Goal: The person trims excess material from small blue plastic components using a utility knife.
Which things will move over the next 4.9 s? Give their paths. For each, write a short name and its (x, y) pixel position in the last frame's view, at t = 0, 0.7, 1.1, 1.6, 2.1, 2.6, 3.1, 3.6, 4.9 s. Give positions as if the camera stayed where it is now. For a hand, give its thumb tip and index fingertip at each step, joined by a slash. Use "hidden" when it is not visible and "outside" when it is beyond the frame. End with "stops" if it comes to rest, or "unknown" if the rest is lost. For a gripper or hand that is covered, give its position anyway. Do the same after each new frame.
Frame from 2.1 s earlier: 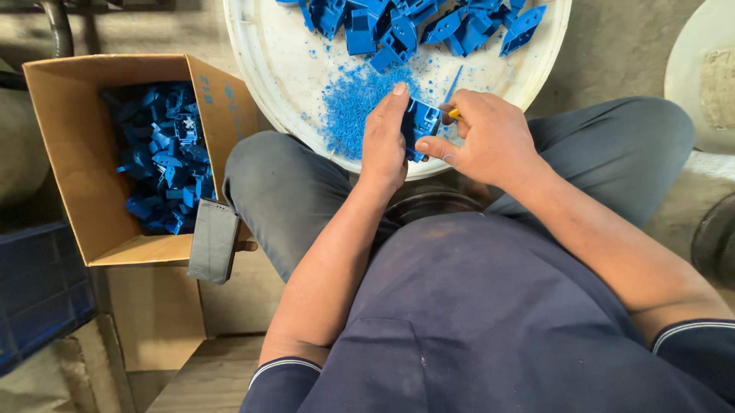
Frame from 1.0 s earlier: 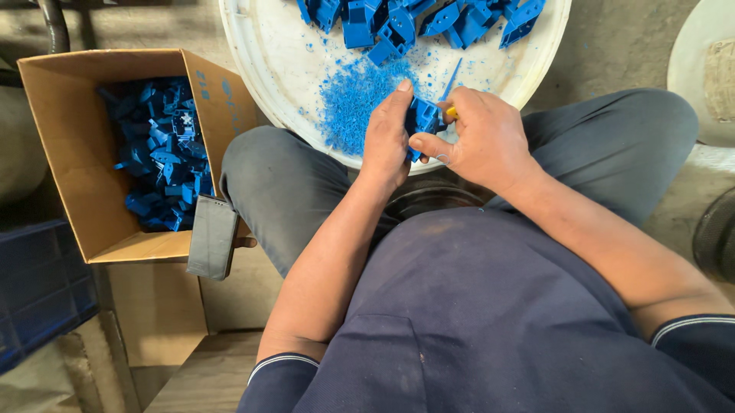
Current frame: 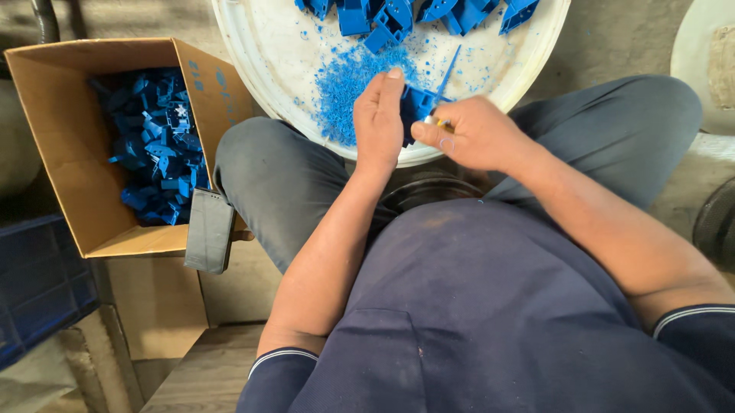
yellow utility knife: (443, 124) (444, 99) (442, 106) (449, 106) (443, 106) (445, 110) (446, 114) (452, 96) (440, 116)
left hand: (395, 75)/(400, 104) (396, 74)/(399, 101) (398, 75)/(401, 103) (397, 72)/(399, 98) (409, 97)/(400, 89) (412, 99)/(401, 89) (410, 85)/(405, 89) (403, 75)/(412, 95) (412, 69)/(413, 94)
right hand: (416, 136)/(447, 139) (413, 131)/(449, 99) (414, 131)/(450, 109) (416, 130)/(443, 110) (412, 131)/(447, 115) (411, 128)/(448, 123) (416, 124)/(447, 122) (415, 149)/(445, 101) (410, 151)/(442, 115)

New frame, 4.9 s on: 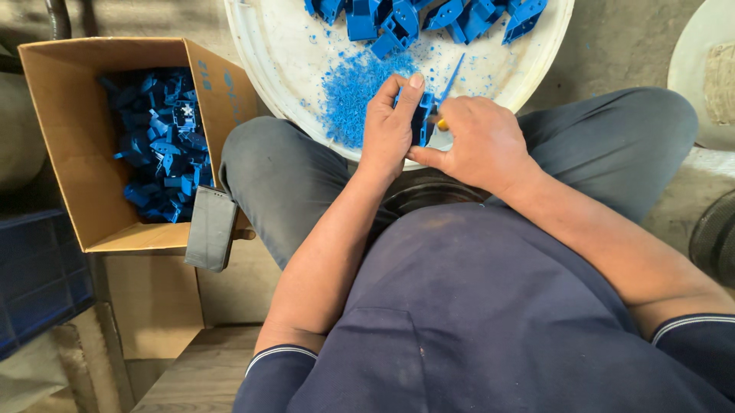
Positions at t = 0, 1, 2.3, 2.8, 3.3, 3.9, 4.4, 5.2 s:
blue plastic housing: (421, 118) (419, 118) (418, 109) (407, 106) (410, 106) (412, 113) (414, 121) (412, 108)
yellow utility knife: (442, 124) (440, 116) (442, 134) (449, 117) (446, 124) (454, 101) (457, 105) (448, 110)
left hand: (416, 79)/(416, 103) (413, 77)/(415, 102) (404, 74)/(407, 96) (380, 83)/(386, 79) (382, 83)/(387, 80) (389, 75)/(403, 87) (401, 77)/(407, 94) (401, 72)/(397, 84)
right hand: (413, 157)/(444, 123) (409, 164)/(443, 116) (413, 152)/(449, 142) (415, 136)/(447, 126) (416, 132)/(447, 136) (448, 95)/(459, 93) (427, 100)/(447, 96) (415, 141)/(438, 108)

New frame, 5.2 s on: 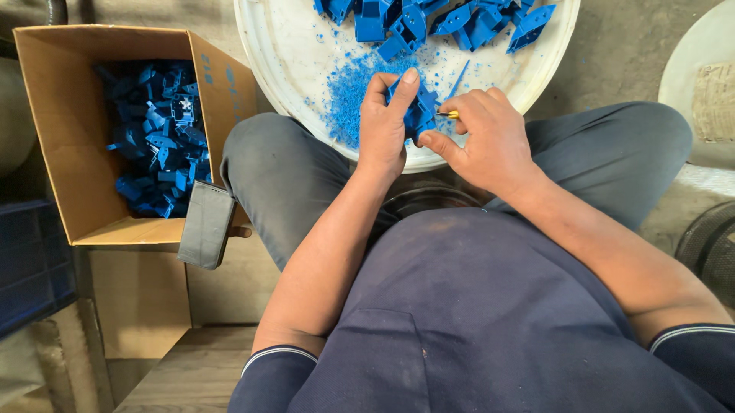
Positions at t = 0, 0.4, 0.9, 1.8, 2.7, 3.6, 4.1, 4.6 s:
blue plastic housing: (418, 111) (420, 111) (423, 111) (421, 115) (430, 120) (434, 135) (415, 125) (398, 64)
yellow utility knife: (454, 115) (451, 116) (449, 120) (457, 118) (454, 134) (468, 131) (483, 100) (437, 94)
left hand: (409, 75)/(404, 87) (413, 73)/(406, 87) (420, 74)/(409, 89) (421, 76)/(408, 98) (439, 84)/(423, 101) (446, 87)/(436, 107) (411, 81)/(406, 101) (363, 54)/(378, 61)
right hand: (420, 144)/(444, 112) (422, 139)/(446, 116) (423, 141)/(449, 121) (424, 147)/(449, 119) (424, 157)/(456, 136) (449, 143)/(443, 139) (457, 90)/(462, 97) (408, 65)/(408, 64)

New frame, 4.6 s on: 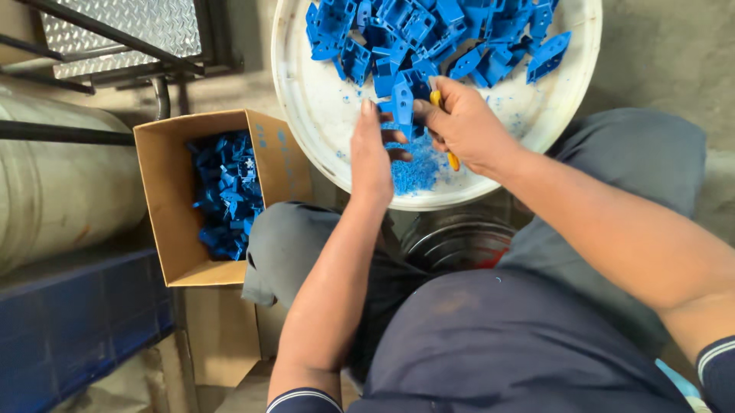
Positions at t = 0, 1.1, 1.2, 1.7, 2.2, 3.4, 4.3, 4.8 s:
blue plastic housing: (405, 103) (376, 123) (381, 122) (389, 122) (389, 119) (389, 117) (391, 125) (390, 125)
yellow utility knife: (443, 126) (423, 154) (424, 149) (423, 162) (421, 141) (422, 139) (420, 145) (417, 160)
left hand: (372, 99)/(389, 101) (365, 106)/(356, 102) (370, 107)/(360, 102) (375, 107)/(367, 104) (374, 103)/(369, 103) (378, 99)/(371, 90) (382, 105)/(375, 112) (380, 105)/(373, 112)
right hand: (412, 104)/(414, 103) (417, 154)/(404, 158) (415, 149)/(412, 158) (413, 159)/(407, 169) (421, 153)/(417, 139) (417, 150)/(414, 135) (421, 157)/(434, 155) (415, 171)/(420, 169)

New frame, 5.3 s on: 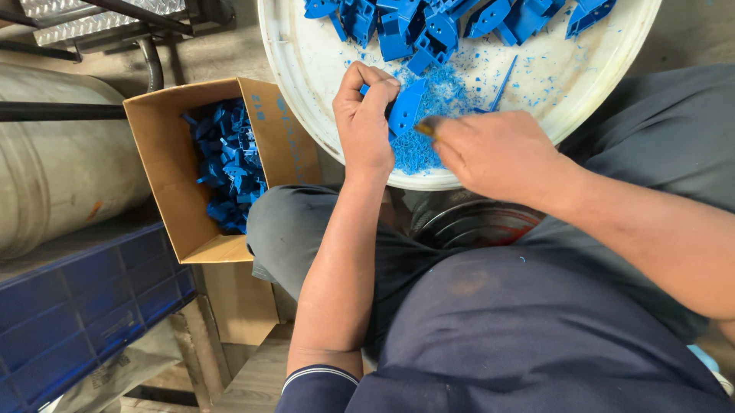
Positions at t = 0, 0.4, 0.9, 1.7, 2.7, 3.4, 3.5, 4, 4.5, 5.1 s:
blue plastic housing: (403, 107) (404, 108) (374, 89) (426, 83) (410, 118) (409, 116) (408, 114) (410, 109) (413, 107) (406, 110)
yellow utility knife: (432, 131) (431, 138) (470, 121) (475, 90) (451, 123) (446, 123) (445, 122) (448, 120) (447, 102) (458, 111)
left hand: (390, 85)/(383, 94) (391, 86)/(382, 96) (367, 73)/(362, 85) (448, 111)/(424, 62) (436, 157)/(423, 93) (442, 149)/(423, 95) (446, 143)/(423, 93) (453, 135)/(424, 88) (465, 116)/(416, 79) (450, 134)/(418, 82)
right hand: (436, 148)/(430, 129) (436, 154)/(435, 138) (475, 134)/(479, 124) (454, 96)/(459, 113) (449, 136)/(451, 117) (448, 138)/(451, 114) (449, 133)/(452, 112) (457, 130)/(453, 111) (467, 116)/(450, 93) (457, 123)/(452, 104)

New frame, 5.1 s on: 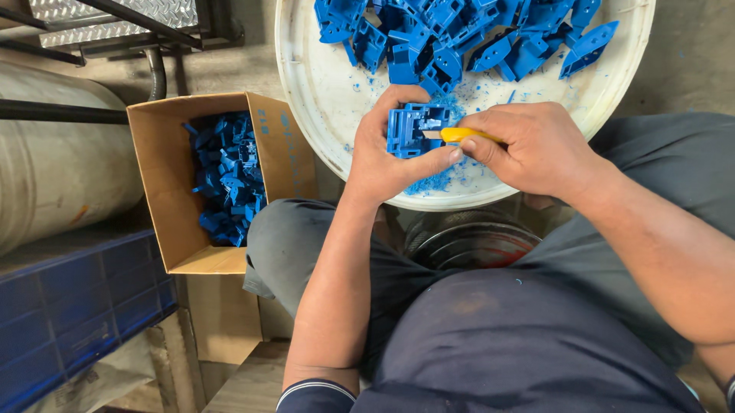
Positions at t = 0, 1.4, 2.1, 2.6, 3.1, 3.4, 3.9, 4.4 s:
blue plastic housing: (417, 131) (419, 130) (423, 134) (421, 137) (425, 124) (428, 126) (433, 126) (434, 126)
yellow utility knife: (464, 134) (462, 123) (459, 128) (458, 132) (459, 115) stops
left hand: (457, 155)/(429, 105) (439, 141)/(425, 102) (442, 145)/(433, 107) (440, 146)/(433, 114) (461, 137)/(430, 102) (465, 135)/(432, 101) (474, 135)/(434, 98) (473, 132)/(435, 97)
right hand: (463, 145)/(458, 127) (466, 127)/(465, 121) (464, 129)/(466, 127) (457, 136)/(464, 132) (461, 129)/(455, 96) (465, 121)/(465, 126) stops

